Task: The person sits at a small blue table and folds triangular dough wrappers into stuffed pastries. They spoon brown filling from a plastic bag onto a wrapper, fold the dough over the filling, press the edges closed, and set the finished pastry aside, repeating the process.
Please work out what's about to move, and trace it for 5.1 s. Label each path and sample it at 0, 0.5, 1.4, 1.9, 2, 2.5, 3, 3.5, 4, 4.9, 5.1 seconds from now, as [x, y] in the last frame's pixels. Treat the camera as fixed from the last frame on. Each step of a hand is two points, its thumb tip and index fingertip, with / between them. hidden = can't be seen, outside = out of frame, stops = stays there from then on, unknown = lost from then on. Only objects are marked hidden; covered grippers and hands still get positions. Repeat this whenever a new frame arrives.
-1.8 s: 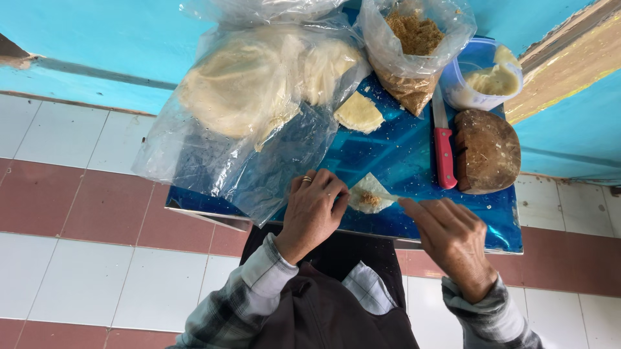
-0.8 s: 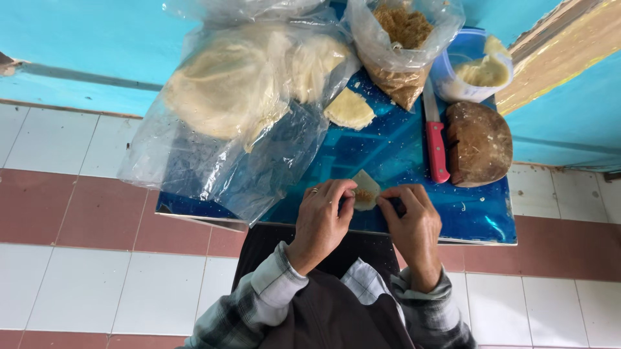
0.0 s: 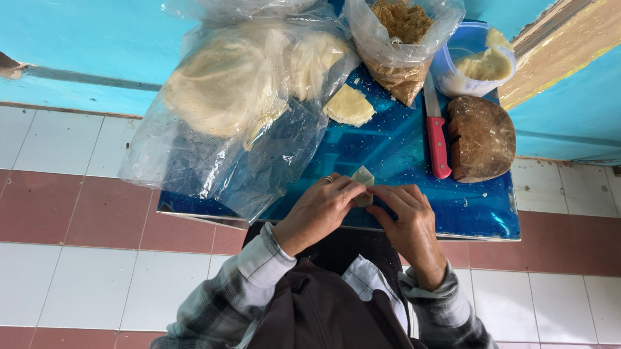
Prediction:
triangular dough wrapper: [363, 187] [362, 183] [363, 176] [360, 177] [363, 174] [363, 174] [366, 163] hidden hidden hidden hidden
left hand: [355, 204]/[363, 191] [360, 184]/[357, 179] [361, 177]/[359, 176] [359, 178]/[358, 173] [358, 177]/[357, 174] [359, 176]/[358, 168] [356, 169]/[357, 163] [363, 142]/[358, 134] unknown
right hand: [370, 209]/[373, 189] [365, 188]/[368, 179] [365, 185]/[370, 176] [363, 176]/[370, 168] [365, 176]/[372, 167] [367, 173]/[369, 167] [371, 170]/[371, 159] [434, 189]/[436, 181] [438, 199]/[443, 189] [354, 99]/[358, 97] [373, 81]/[372, 80]

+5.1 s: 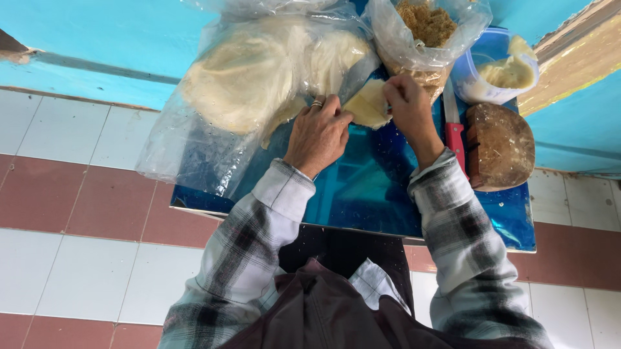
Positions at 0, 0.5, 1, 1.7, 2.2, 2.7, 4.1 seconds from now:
triangular dough wrapper: [369, 102] [375, 181] [382, 190] stops
left hand: [345, 129]/[348, 121] [347, 122]/[348, 118] [366, 217]/[371, 200] stops
right hand: [387, 87]/[386, 86] [384, 194]/[377, 180] [491, 101]/[508, 81] [525, 100]/[522, 87] [546, 102]/[523, 89] [391, 204]/[383, 173] [434, 173]/[439, 148]

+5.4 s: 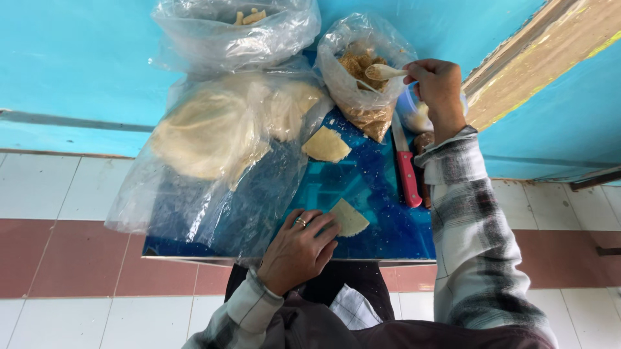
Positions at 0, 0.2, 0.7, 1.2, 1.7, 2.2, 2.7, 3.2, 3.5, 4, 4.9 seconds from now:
small pale plastic spoon: [385, 72] [386, 76] [356, 212] [350, 215] [349, 215] [366, 205] [364, 86] stops
left hand: [334, 245]/[337, 229] [334, 242]/[336, 227] [325, 229]/[323, 223] [325, 229]/[325, 220] [327, 230]/[326, 220] [339, 230]/[339, 219] [319, 231]/[315, 222] [331, 226]/[326, 225] [333, 226]/[329, 223] [330, 232]/[336, 221] [336, 217]/[333, 214]
right hand: [414, 66]/[407, 68] [414, 75]/[407, 76] [383, 205]/[378, 201] [380, 220]/[375, 214] [380, 219]/[375, 214] [397, 201]/[392, 197] [394, 70]/[383, 57] [361, 221]/[366, 215] [355, 224]/[363, 212] [350, 235]/[350, 213] [343, 215]/[343, 205]

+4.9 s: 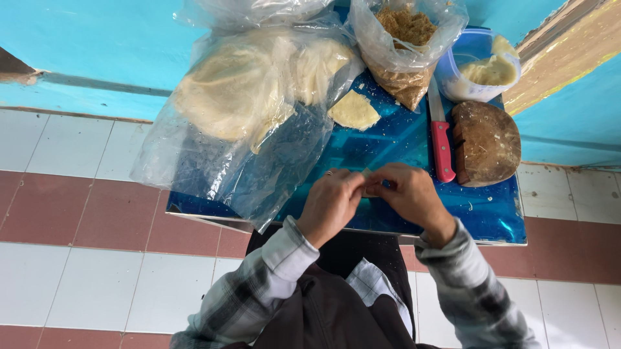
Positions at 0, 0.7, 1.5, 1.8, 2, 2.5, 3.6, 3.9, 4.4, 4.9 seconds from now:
triangular dough wrapper: [368, 183] [365, 181] [366, 180] [367, 180] [367, 178] [371, 169] hidden hidden hidden hidden
left hand: [361, 192]/[358, 187] [362, 194]/[361, 186] [358, 182]/[361, 179] [362, 186]/[361, 178] [360, 177]/[359, 176] [360, 170]/[363, 167] unknown
right hand: [368, 190]/[370, 179] [366, 188]/[373, 180] [371, 185]/[376, 175] [370, 186]/[373, 178] [372, 183]/[375, 173] [379, 175]/[375, 162] [386, 160]/[388, 146] [347, 119]/[349, 105] [358, 108]/[360, 102] [358, 105]/[361, 100]

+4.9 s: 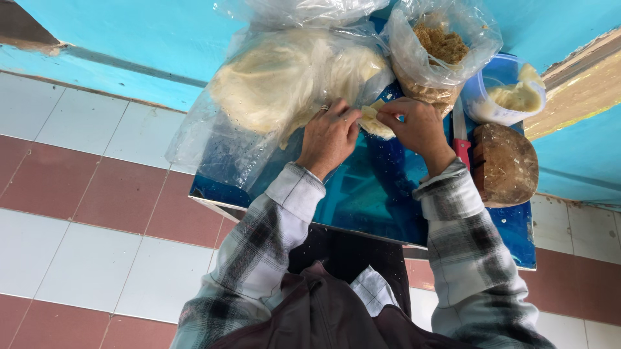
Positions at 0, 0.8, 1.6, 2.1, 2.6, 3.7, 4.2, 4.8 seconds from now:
triangular dough wrapper: [374, 116] [379, 116] [385, 189] [391, 203] [391, 203] [386, 200] [385, 199] [392, 203]
left hand: [355, 125]/[359, 118] [362, 135]/[367, 124] [364, 130]/[370, 125] [371, 221]/[373, 209] [373, 222]/[376, 210] [372, 222]/[373, 211] [371, 219]/[369, 208] [381, 237]/[390, 213]
right hand: [378, 117]/[381, 112] [385, 113]/[388, 109] [387, 203]/[391, 196] [483, 120]/[509, 100] [500, 122]/[513, 110] [380, 223]/[392, 183] [402, 211]/[412, 202] [483, 120]/[501, 109]

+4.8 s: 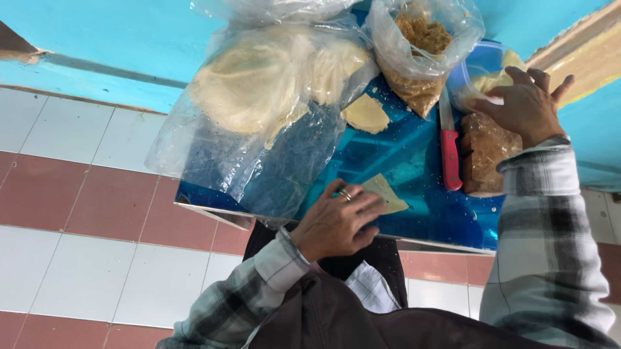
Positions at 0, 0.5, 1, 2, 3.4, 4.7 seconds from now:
small pale plastic spoon: [422, 51] [422, 51] [422, 51] [422, 51] [421, 47] [446, 54]
left hand: [374, 231]/[382, 205] [374, 233]/[378, 211] [362, 233]/[363, 213] [363, 234]/[363, 215] [360, 237]/[362, 224] [355, 200]/[346, 197]
right hand: [471, 107]/[488, 95] [482, 114]/[485, 103] [413, 203]/[391, 187] [415, 223]/[386, 212] [440, 40]/[443, 42] [475, 52]/[468, 53]

